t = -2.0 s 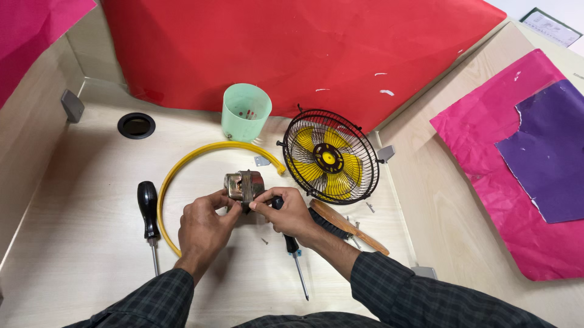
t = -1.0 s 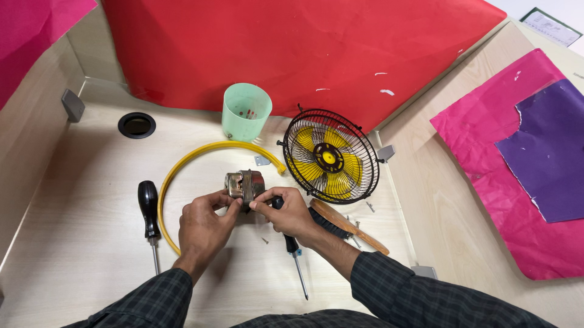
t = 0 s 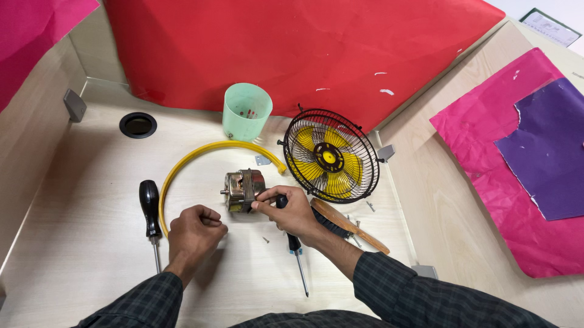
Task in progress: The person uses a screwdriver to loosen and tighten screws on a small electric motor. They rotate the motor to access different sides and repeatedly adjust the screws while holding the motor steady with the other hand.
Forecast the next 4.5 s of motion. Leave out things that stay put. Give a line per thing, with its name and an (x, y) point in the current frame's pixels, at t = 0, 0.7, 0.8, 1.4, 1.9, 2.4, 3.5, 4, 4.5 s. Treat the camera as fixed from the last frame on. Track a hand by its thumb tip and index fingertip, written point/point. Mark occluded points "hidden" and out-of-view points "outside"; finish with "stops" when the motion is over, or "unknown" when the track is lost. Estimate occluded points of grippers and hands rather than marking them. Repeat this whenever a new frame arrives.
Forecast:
black-handled screwdriver: (295, 244) (296, 245) (295, 244) (299, 237) (308, 242) (296, 262) (292, 260) stops
long metal bolt: hidden (257, 204) (256, 203) (256, 202) (265, 209) (245, 240) (240, 234) stops
left hand: (225, 229)/(219, 221) (226, 217)/(222, 212) (233, 213)/(230, 207) (237, 219)/(239, 206) (237, 218)/(237, 209) (228, 212)/(221, 201) (230, 241)/(232, 237) (232, 239)/(234, 239) (235, 235)/(232, 237)
right hand: (254, 207)/(258, 202) (256, 211)/(258, 200) (256, 210)/(257, 199) (258, 208)/(258, 199) (274, 211)/(277, 208) (255, 239)/(255, 237) (248, 239)/(250, 233) (253, 240)/(253, 232) (257, 237)/(256, 226)

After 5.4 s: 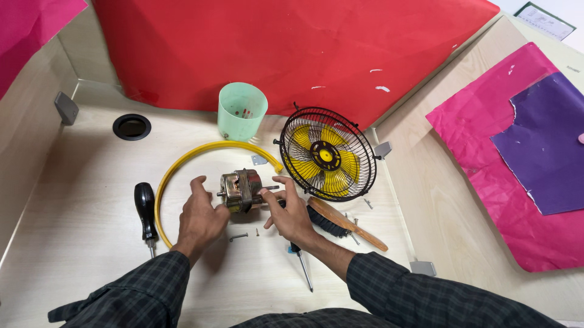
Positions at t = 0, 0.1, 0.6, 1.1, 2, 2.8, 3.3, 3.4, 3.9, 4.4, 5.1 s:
small metal electric motor: (241, 190) (241, 189) (243, 189) (248, 190) (241, 188) (238, 195) (237, 195) (238, 195) (238, 195) (234, 199) (233, 200)
black-handled screwdriver: (295, 246) (294, 244) (292, 241) (300, 235) (284, 179) (293, 175) (292, 175) (292, 176) (289, 175) (286, 180) (286, 183)
left hand: (221, 209)/(201, 179) (225, 206)/(212, 177) (235, 184)/(220, 175) (238, 186)/(234, 170) (236, 178)/(227, 173) (238, 183)/(230, 177) (237, 182)/(229, 177) (237, 182)/(229, 177) (237, 184)/(226, 177) (230, 178)/(223, 181) (221, 179)/(218, 183)
right hand: (265, 194)/(278, 181) (262, 188)/(269, 180) (259, 190)/(260, 179) (261, 191)/(266, 190) (315, 155)/(317, 144) (337, 161)/(332, 159) (333, 161)/(328, 161) (327, 158)/(329, 159) (323, 159)/(325, 164) (319, 170)/(322, 173) (316, 179)/(315, 177)

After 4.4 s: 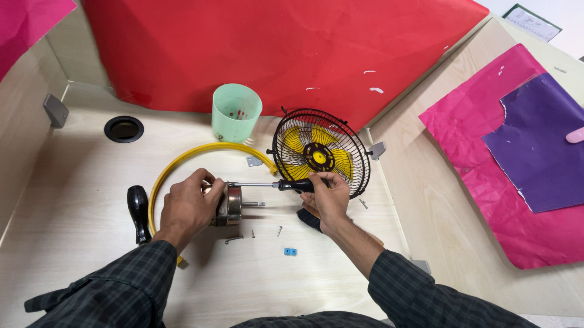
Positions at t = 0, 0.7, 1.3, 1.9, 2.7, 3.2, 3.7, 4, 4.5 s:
black-handled screwdriver: (278, 185) (278, 188) (279, 187) (278, 188) (278, 186) (279, 189) (278, 195) (278, 198) (278, 201)
left hand: (221, 184)/(213, 187) (212, 184)/(209, 189) (210, 183)/(209, 188) (208, 182)/(209, 187) (209, 185)/(210, 190) (208, 185)/(210, 188) (211, 184)/(212, 191) (213, 184)/(214, 190) (228, 195)/(216, 194)
right hand: (310, 174)/(314, 177) (308, 183)/(306, 182) (298, 197)/(302, 182) (306, 200)/(309, 180) (313, 177)/(309, 190) (306, 204)/(303, 185) (299, 213)/(292, 195) (301, 218)/(293, 200) (297, 221)/(291, 203)

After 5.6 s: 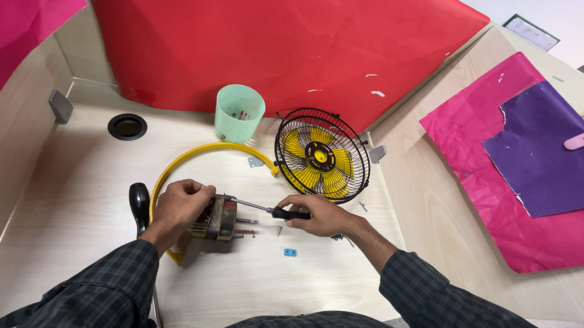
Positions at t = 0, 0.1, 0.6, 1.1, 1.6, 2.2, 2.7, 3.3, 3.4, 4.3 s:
black-handled screwdriver: (272, 211) (271, 211) (273, 209) (273, 208) (273, 206) (272, 205) (272, 204) (273, 204) (273, 205) (240, 203)
right hand: (288, 226)/(279, 209) (287, 226)/(278, 207) (293, 221)/(280, 208) (288, 223)/(284, 209) (288, 213)/(279, 204) (286, 219)/(282, 203) (289, 218)/(280, 203) (288, 216)/(284, 205) (291, 217)/(286, 207) (224, 216)/(213, 200)

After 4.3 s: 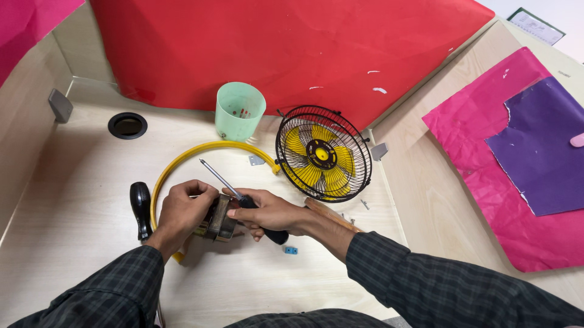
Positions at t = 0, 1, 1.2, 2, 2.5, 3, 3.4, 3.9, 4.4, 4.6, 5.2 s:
black-handled screwdriver: (245, 201) (241, 195) (240, 193) (243, 194) (242, 193) (243, 194) (253, 192) (277, 188) (276, 195) stops
right hand: (229, 214)/(218, 198) (230, 210)/(216, 194) (234, 209)/(217, 193) (234, 208)/(220, 194) (234, 208)/(218, 195) (234, 208)/(220, 194) (244, 204)/(239, 193) (297, 196)/(280, 188) (297, 202)/(278, 195) stops

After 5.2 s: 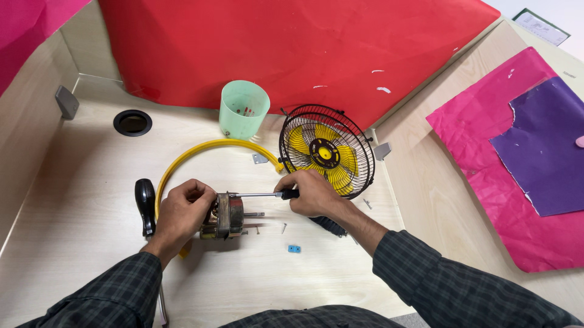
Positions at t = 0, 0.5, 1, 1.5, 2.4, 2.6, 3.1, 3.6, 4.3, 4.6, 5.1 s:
black-handled screwdriver: (279, 194) (279, 202) (280, 201) (280, 198) (281, 200) (281, 198) (280, 194) (285, 191) (254, 206) stops
right hand: (298, 200)/(280, 193) (285, 215)/(282, 203) (295, 213)/(284, 199) (290, 210)/(278, 197) (297, 210)/(285, 197) (293, 208)/(287, 196) (294, 206)/(285, 194) (296, 203)/(290, 192) (242, 219)/(230, 186) (246, 220)/(230, 192) (245, 219)/(231, 191)

